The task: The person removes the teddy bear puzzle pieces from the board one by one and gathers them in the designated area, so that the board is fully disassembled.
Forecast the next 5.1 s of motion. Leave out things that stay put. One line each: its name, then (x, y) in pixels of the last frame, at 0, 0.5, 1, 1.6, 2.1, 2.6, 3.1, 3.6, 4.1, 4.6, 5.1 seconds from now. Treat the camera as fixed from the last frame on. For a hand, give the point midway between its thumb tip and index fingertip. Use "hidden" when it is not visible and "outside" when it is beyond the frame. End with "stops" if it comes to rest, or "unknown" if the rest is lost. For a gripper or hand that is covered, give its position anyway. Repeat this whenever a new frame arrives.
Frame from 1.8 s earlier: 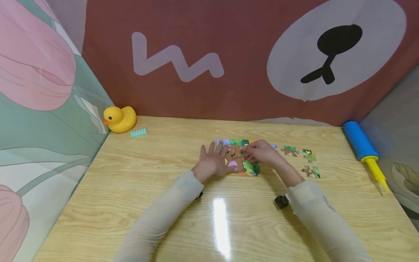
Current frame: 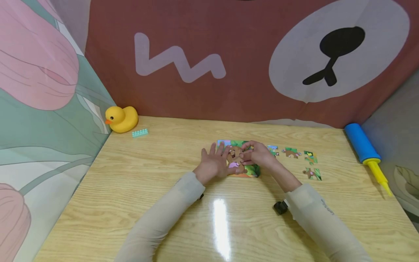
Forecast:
brown bear-body puzzle piece: (238, 157) (239, 157) (256, 152) (272, 153) (282, 156) (290, 160) (296, 163) (295, 166) stops
right hand: (243, 153) (245, 152) (262, 148) (278, 150) (287, 152) (298, 156) (305, 160) (303, 163) (304, 164) (307, 161) (291, 152)

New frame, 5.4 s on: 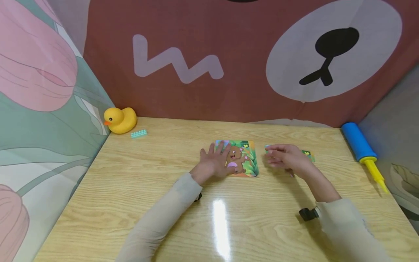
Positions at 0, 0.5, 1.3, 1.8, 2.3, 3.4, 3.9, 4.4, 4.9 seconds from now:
green and yellow puzzle piece with bear paw: hidden (222, 156) (222, 156) (225, 155) (226, 154) (256, 152) (264, 152) (271, 157) (274, 162)
left hand: (235, 155) (226, 153) unknown
right hand: (270, 150) (241, 150) (231, 152) (232, 153) (232, 152) (262, 148) (272, 147) (280, 151) (283, 157)

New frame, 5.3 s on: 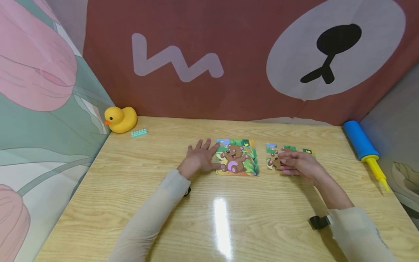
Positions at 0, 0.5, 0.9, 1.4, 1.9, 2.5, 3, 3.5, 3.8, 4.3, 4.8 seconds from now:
right hand: (283, 158) (286, 156) (286, 155) (285, 153) (267, 153) (257, 155) (255, 156) (255, 155) (255, 155) (254, 157) (253, 160)

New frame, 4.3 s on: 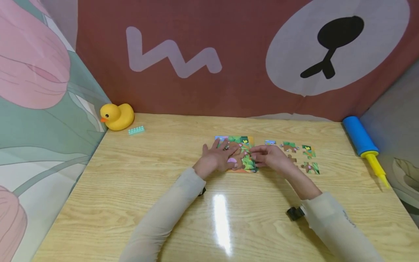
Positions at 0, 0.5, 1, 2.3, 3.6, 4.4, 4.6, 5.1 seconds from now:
green leafy corner puzzle piece: (249, 164) (248, 163) (248, 162) (271, 155) (311, 170) (318, 182) stops
right hand: (253, 154) (252, 158) (253, 157) (278, 149) (317, 165) (323, 176) stops

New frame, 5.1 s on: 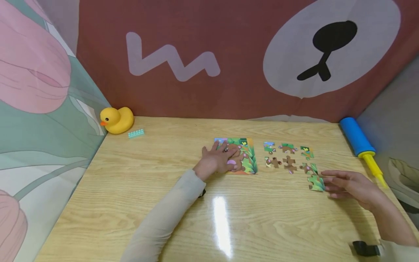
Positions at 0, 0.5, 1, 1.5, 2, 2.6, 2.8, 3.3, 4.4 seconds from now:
brown and pink bear-belly puzzle piece: (235, 167) (235, 167) (235, 167) (235, 167) (235, 167) (234, 165) (234, 165) (234, 165) (266, 158)
right hand: (324, 176) (327, 168) (288, 150) (257, 152) (246, 152) (242, 155) (241, 157) (238, 159) (272, 152)

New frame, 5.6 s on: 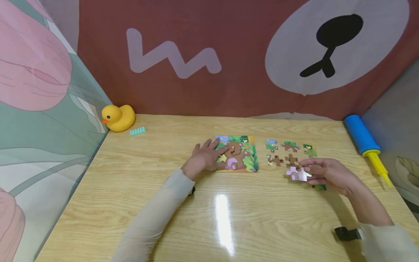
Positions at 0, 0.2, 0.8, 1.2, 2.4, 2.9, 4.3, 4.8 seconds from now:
right hand: (304, 167) (304, 170) (303, 173) (308, 167) (309, 167) (309, 163) (235, 151) (230, 153)

